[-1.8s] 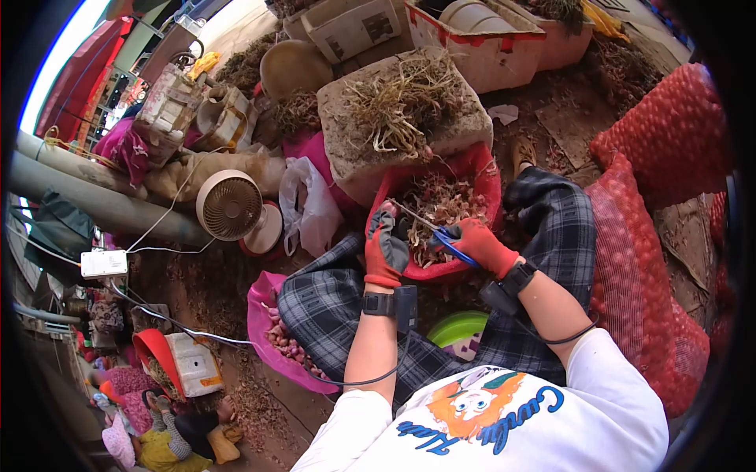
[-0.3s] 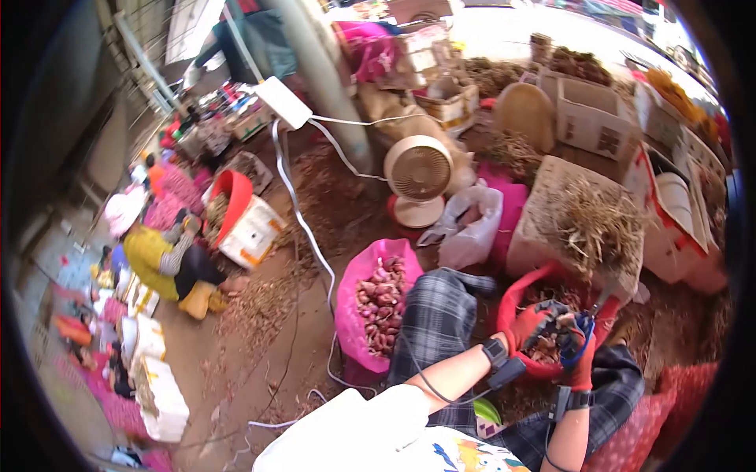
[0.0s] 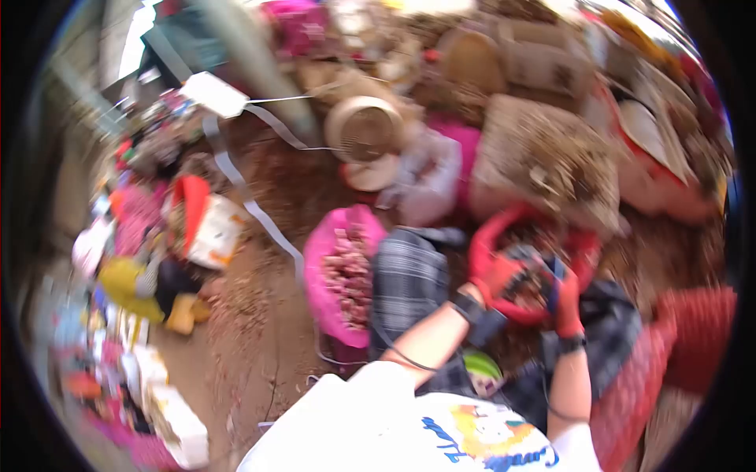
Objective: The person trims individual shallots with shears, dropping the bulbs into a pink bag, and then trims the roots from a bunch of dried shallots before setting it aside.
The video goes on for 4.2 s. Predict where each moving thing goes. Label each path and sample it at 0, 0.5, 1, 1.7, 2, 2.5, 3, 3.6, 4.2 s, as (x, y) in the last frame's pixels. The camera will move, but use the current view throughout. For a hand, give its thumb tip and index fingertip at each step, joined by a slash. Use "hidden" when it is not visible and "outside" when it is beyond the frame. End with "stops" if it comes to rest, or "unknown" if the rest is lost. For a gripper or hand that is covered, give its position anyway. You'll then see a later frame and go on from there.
blue-handled shears: (555, 264) (556, 259) (561, 257) (561, 257) (558, 261) (569, 257) (564, 271) stops
shallot bulb: (542, 260) (542, 257) (540, 259) (541, 261) (541, 262) (537, 254) (530, 242) stops
left hand: (532, 269)/(535, 254) (533, 252)/(538, 249) (534, 259)/(540, 247) (534, 260)/(540, 252) (540, 260)/(545, 256) (530, 253)/(539, 245) (520, 246)/(530, 225) stops
right hand: (542, 266)/(539, 260) (546, 267)/(546, 259) (547, 270)/(543, 273) (549, 268)/(546, 270) (545, 271)/(544, 266) (560, 269)/(562, 268) (562, 284)/(573, 276) (561, 287)/(572, 282) (553, 291)/(568, 279)

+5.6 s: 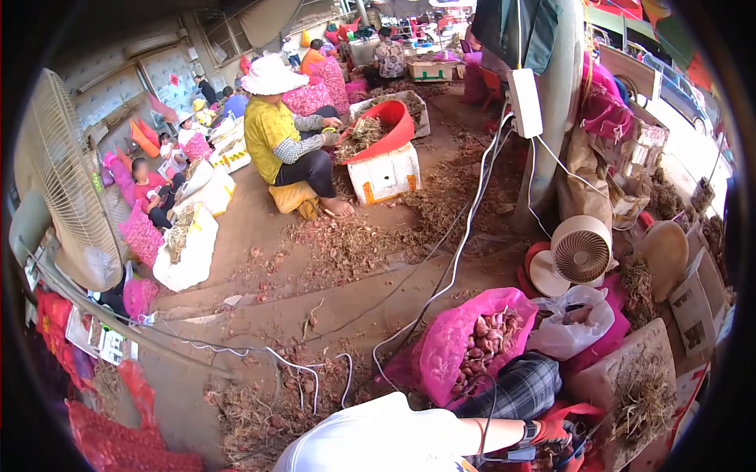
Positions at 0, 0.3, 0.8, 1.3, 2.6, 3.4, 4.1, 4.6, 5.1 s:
blue-handled shears: (582, 445) (580, 450) (589, 464) (581, 471) (560, 464) (624, 462) (600, 429) (652, 403) (641, 406)
left hand: (573, 440)/(586, 430) (576, 441)/(594, 420) (574, 455)/(580, 453) (563, 463)/(570, 463) (470, 373)/(469, 358) (625, 423)/(625, 425) (613, 444)/(610, 445) (625, 413)/(620, 418) (625, 424)/(623, 430)
right hand: (568, 437)/(564, 436) (570, 442)/(567, 441) (581, 464)/(584, 456) outside/(578, 468) outside/(555, 471) outside/(629, 464) (594, 459)/(597, 449) (655, 424)/(656, 417) (634, 442)/(636, 427)

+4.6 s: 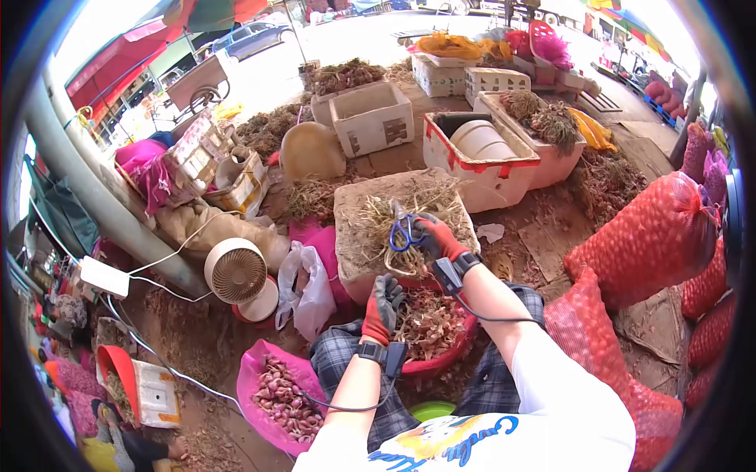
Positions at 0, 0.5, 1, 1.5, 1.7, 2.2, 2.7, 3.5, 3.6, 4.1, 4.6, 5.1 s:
left hand: (376, 279)/(389, 276) (387, 281)/(402, 274) (421, 297)/(432, 287) (425, 321)/(427, 305) (415, 317)/(423, 309) (416, 328)/(420, 320) (405, 307)/(414, 307) (402, 309)/(411, 317) (402, 311)/(410, 317) (412, 325)/(414, 319) (410, 332)/(419, 339) (414, 338)/(426, 331)
right hand: (419, 224)/(412, 222) (429, 253)/(412, 250) (446, 264)/(415, 250) (453, 258)/(399, 265) (436, 260)/(379, 265) (395, 273)/(368, 289) (403, 276)/(374, 277) (432, 280)/(386, 278) (433, 281)/(385, 279) (408, 294)/(377, 292) (433, 290)/(379, 299) (385, 309)/(371, 336)

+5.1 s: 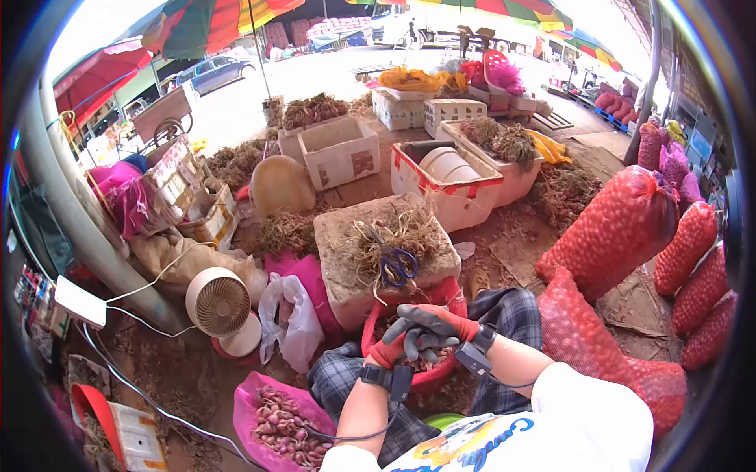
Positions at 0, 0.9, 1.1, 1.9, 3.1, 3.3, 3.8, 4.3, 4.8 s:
left hand: (435, 332)/(442, 326) (418, 312)/(424, 317) (423, 315)/(428, 318) (404, 305)/(415, 301) (425, 317)/(419, 328) (419, 312)/(418, 325) (418, 309)/(432, 307) (418, 317)/(417, 310) (394, 330)/(392, 309)
right hand: (408, 306)/(393, 338) (422, 288)/(390, 304) (425, 290)/(393, 304) (419, 308)/(406, 289) (416, 343)/(420, 333) (410, 341)/(416, 332) (432, 301)/(416, 321) (435, 304)/(419, 326) (413, 348)/(389, 325)

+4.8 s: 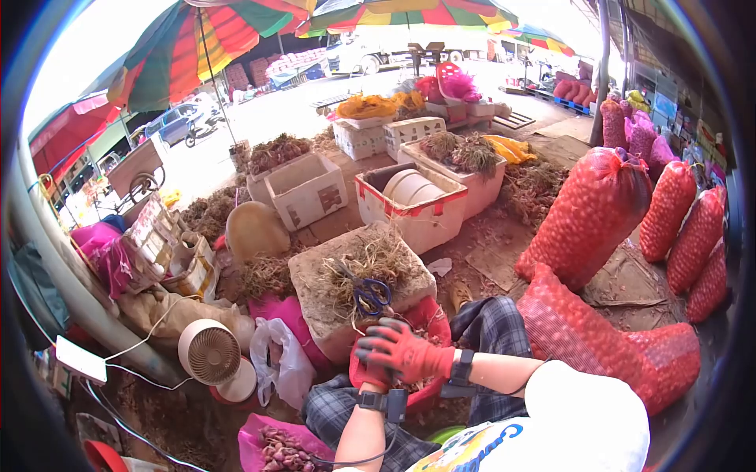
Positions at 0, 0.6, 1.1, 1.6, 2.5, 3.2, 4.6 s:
left hand: (369, 357)/(365, 338) (381, 365)/(370, 355) (399, 343)/(401, 341) (362, 349)/(363, 342) (379, 327)/(397, 339) (379, 325)/(402, 319) (374, 325)/(394, 317)
right hand: (391, 372)/(362, 353) (387, 390)/(361, 382) (367, 358)/(349, 346) (363, 353)/(350, 345) (385, 347)/(377, 347) (389, 342)/(385, 345) (384, 345)/(380, 352)

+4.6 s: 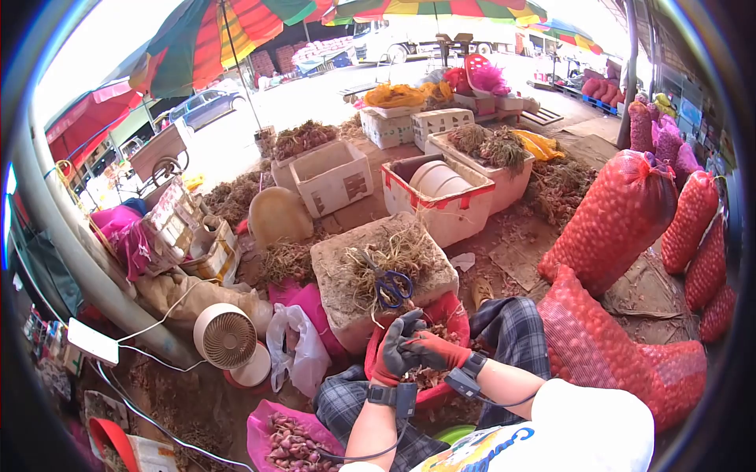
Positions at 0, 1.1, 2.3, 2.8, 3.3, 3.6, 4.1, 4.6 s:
left hand: (394, 320)/(415, 313) (386, 319)/(405, 309) (370, 325)/(399, 301) (382, 327)/(384, 302) (370, 323)/(389, 300) (368, 325)/(394, 301) (410, 331)/(402, 317) (441, 366)/(440, 359)
right hand: (403, 341)/(398, 347) (402, 343)/(395, 344) (400, 359)/(401, 351) (403, 347)/(399, 324) (402, 342)/(400, 317) (405, 349)/(400, 325) (422, 322)/(414, 320) (409, 354)/(401, 351)

